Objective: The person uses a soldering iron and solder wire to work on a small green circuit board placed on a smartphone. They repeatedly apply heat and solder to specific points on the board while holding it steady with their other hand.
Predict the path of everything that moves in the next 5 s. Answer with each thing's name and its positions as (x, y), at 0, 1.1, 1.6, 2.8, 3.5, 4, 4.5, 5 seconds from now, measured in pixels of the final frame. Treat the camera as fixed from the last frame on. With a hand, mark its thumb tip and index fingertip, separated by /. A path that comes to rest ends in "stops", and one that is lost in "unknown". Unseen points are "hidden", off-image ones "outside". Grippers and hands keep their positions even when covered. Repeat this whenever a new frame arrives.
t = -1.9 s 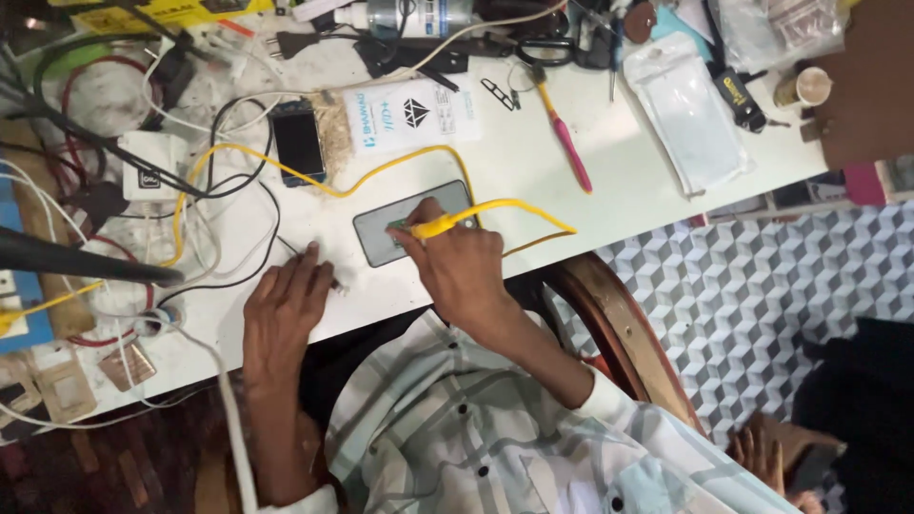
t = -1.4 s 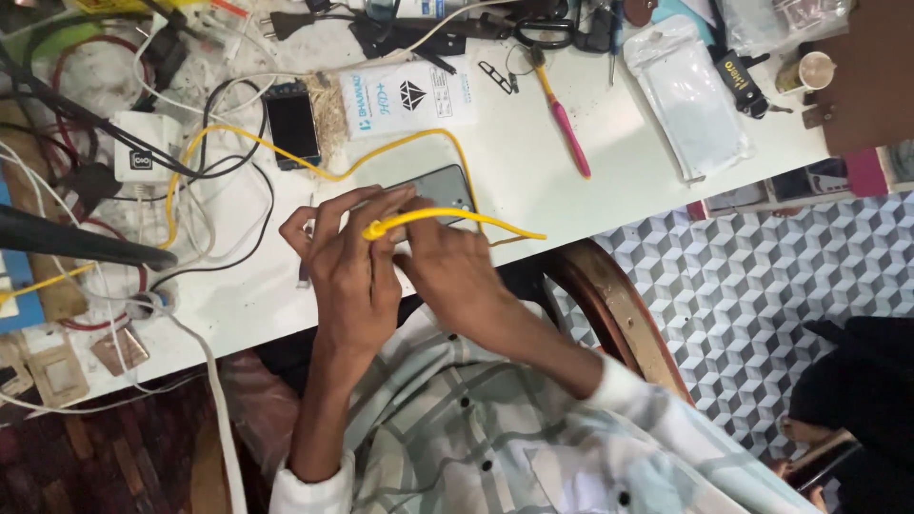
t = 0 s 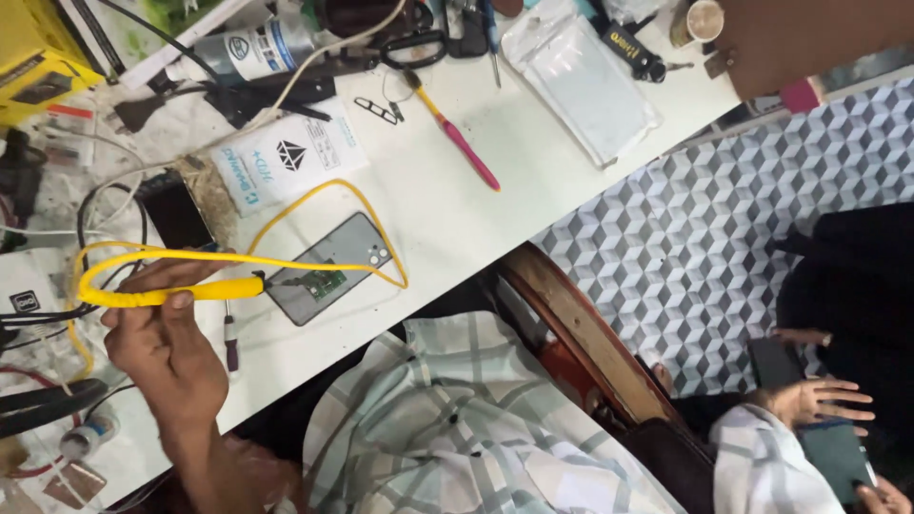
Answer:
yellow soldering iron: (214, 291) (264, 296) (272, 311) (281, 293) (266, 308) (283, 317) (293, 325) (242, 352)
grey smartphone: (327, 268) (360, 300) (363, 307) (323, 287) (343, 265) (343, 265) (343, 265) (277, 289)
small green circuit board: (321, 281) (362, 313) (369, 317) (324, 299) (338, 277) (338, 277) (338, 277) (270, 302)
blue smartphone: (837, 460) (901, 362) hidden (618, 293) (682, 295) (700, 296) (769, 335) hidden
left hand: (183, 282)/(204, 272) (249, 285)/(264, 272) (254, 306)/(262, 295) (288, 301)/(285, 277) (285, 311)/(287, 319) (276, 320)/(288, 310) (301, 338)/(311, 314) (253, 347)/(259, 331)
right hand: (656, 354)/(679, 350) (818, 366)/(846, 371) (834, 222)/(851, 214) (678, 287)/(708, 267) (667, 230)/(681, 213) (675, 290)/(690, 281) (751, 316)/(758, 307) (737, 295)/(747, 284)

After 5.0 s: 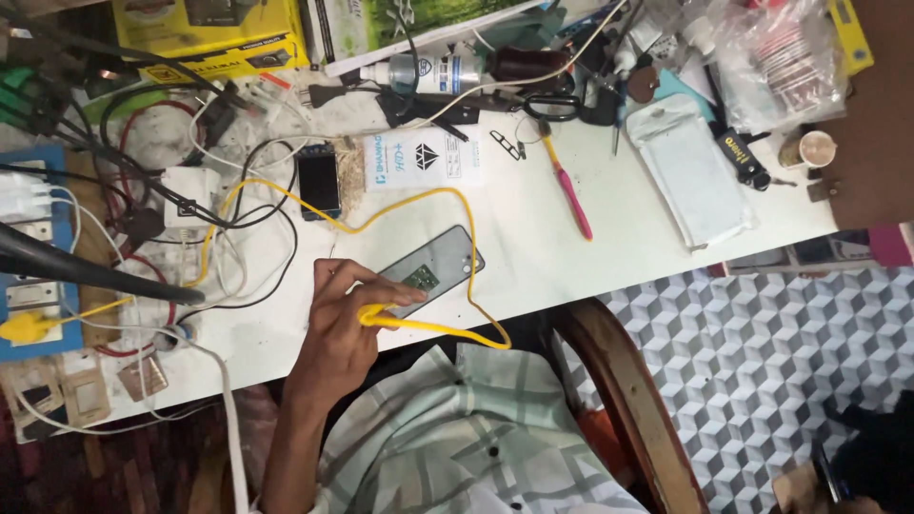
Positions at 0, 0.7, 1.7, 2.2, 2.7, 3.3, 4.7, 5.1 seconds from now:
yellow soldering iron: (376, 313) (441, 277) (509, 270) (508, 281) (492, 305) (506, 288) (822, 172) (635, 214)
small green circuit board: (420, 280) hidden (416, 283) (408, 263) stops
small screwdriver with white cap: (324, 286) (324, 286) (324, 286) (324, 286) (322, 301) (360, 265) (382, 286) (375, 276)
left hand: (382, 312)/(399, 300) (446, 296)/(446, 268) (407, 312)/(373, 266) (344, 306)/(320, 299) (335, 296)/(323, 291) (365, 264)/(372, 260) (390, 287)/(393, 276) (378, 280)/(389, 271)
right hand: (791, 456)/(804, 449) (488, 438)/(478, 381) (475, 266)/(491, 267) (480, 275)/(487, 259) (468, 294)/(471, 284) (480, 274)/(491, 279) (786, 172)/(769, 136) (614, 214)/(619, 188)

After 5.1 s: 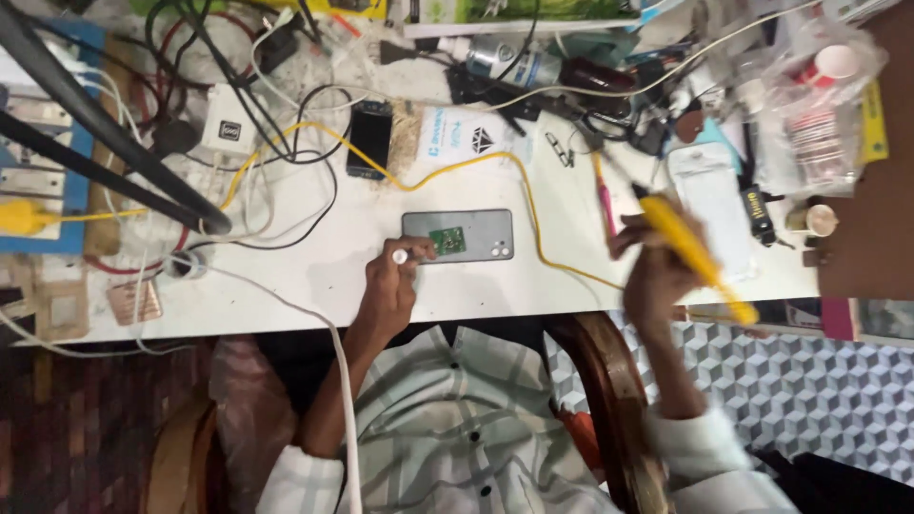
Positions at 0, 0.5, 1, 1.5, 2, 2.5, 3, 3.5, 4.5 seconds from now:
yellow soldering iron: (674, 233) (586, 251) (565, 253) (562, 259) (565, 264) (563, 266) (571, 263) (556, 268) (561, 272)
right hand: (657, 229)/(661, 207) (586, 239)/(567, 242) (562, 244)/(544, 244) (558, 248)/(542, 252) (557, 252)/(545, 257) (554, 257)/(547, 258) (575, 254)/(558, 257) (555, 252)/(538, 258) (560, 255)/(541, 262)

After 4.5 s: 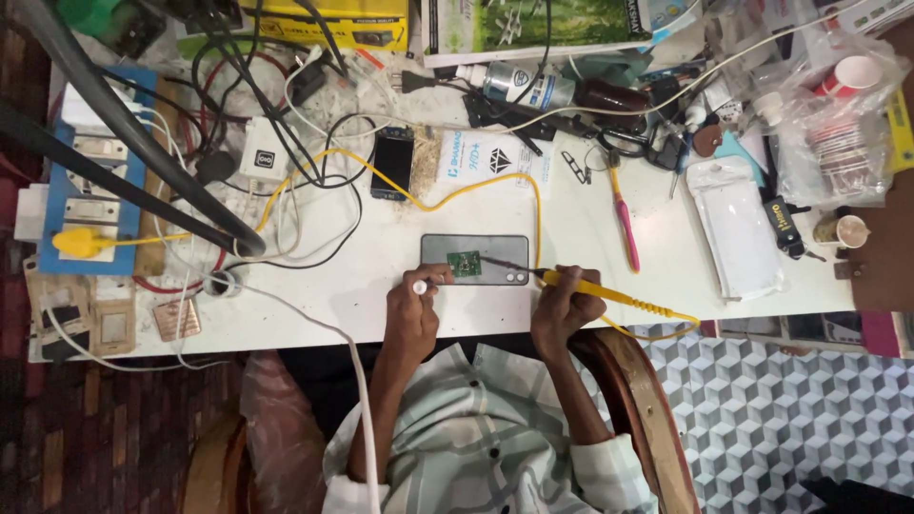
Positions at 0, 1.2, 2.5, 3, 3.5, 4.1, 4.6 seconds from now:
yellow soldering iron: (577, 284) (573, 290) (576, 284) (577, 284) (576, 282) (573, 288) (545, 285)
small screwdriver with white cap: (426, 284) (423, 283) (425, 282) (422, 279) (419, 278) (422, 277) (407, 276)
left hand: (426, 286)/(434, 275) (425, 284)/(432, 274) (426, 283)/(433, 273) (422, 280)/(429, 275) (420, 278)/(426, 272) (420, 278)/(428, 269) (395, 295)/(410, 283)
right hand: (576, 267)/(557, 274) (567, 271)/(554, 282) (576, 270)/(561, 274) (573, 263)/(561, 273) (577, 268)/(560, 276) (571, 273)/(559, 280) (531, 264)/(531, 263)

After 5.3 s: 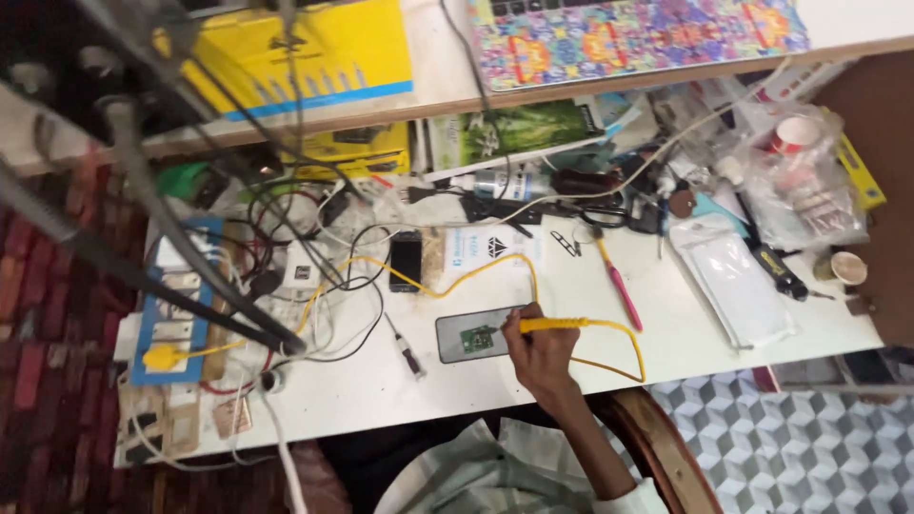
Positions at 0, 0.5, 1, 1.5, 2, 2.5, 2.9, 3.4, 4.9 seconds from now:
yellow soldering iron: (537, 326) (540, 325) (547, 309) (539, 319) (522, 327) (534, 322) (518, 305) (529, 333) (533, 343)
small screwdriver with white cap: (406, 351) (406, 351) (406, 351) (406, 351) (406, 351) (406, 351) (406, 351) (406, 351) (410, 328)
left hand: (409, 415)/(421, 375) (332, 423)/(319, 389) (331, 446)/(317, 415) (327, 443)/(313, 416) (328, 442)/(314, 420) (366, 416)/(354, 397) (472, 402)/(463, 385) (421, 376)/(391, 368) (416, 329)/(415, 317)
right hand: (511, 329)/(510, 324) (519, 315)/(520, 320) (528, 297)/(536, 317) (524, 315)/(525, 303) (515, 316)/(509, 306) (512, 312)/(518, 314) (500, 303)/(503, 297) (506, 326)/(505, 318) (509, 328)/(508, 326)

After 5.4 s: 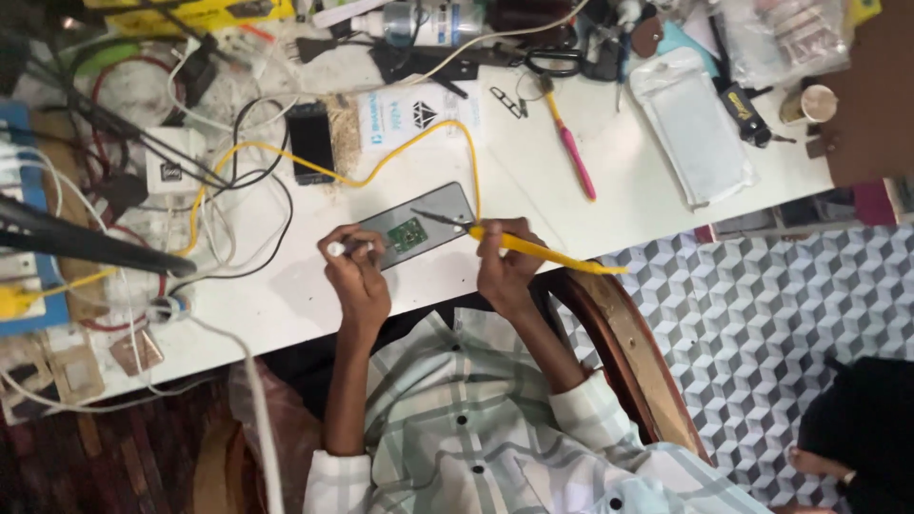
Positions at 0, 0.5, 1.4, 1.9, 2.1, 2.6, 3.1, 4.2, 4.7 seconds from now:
yellow soldering iron: (511, 243) (520, 232) (525, 233) (530, 240) (529, 241) (530, 234) (532, 235) (501, 217) (501, 225)
left hand: (362, 243)/(357, 230) (368, 248)/(365, 230) (364, 245)/(345, 212) (366, 255)/(351, 216) (365, 256)/(349, 219) (366, 256)/(356, 225) (365, 256)/(356, 226) (365, 260)/(346, 246) (365, 256)/(348, 235)
right hand: (492, 224)/(489, 227) (516, 211)/(506, 224) (525, 218)/(511, 229) (534, 223)/(517, 235) (534, 225)/(517, 235) (536, 222)/(520, 231) (538, 217)/(519, 231) (484, 205)/(478, 190) (475, 215)/(469, 207)

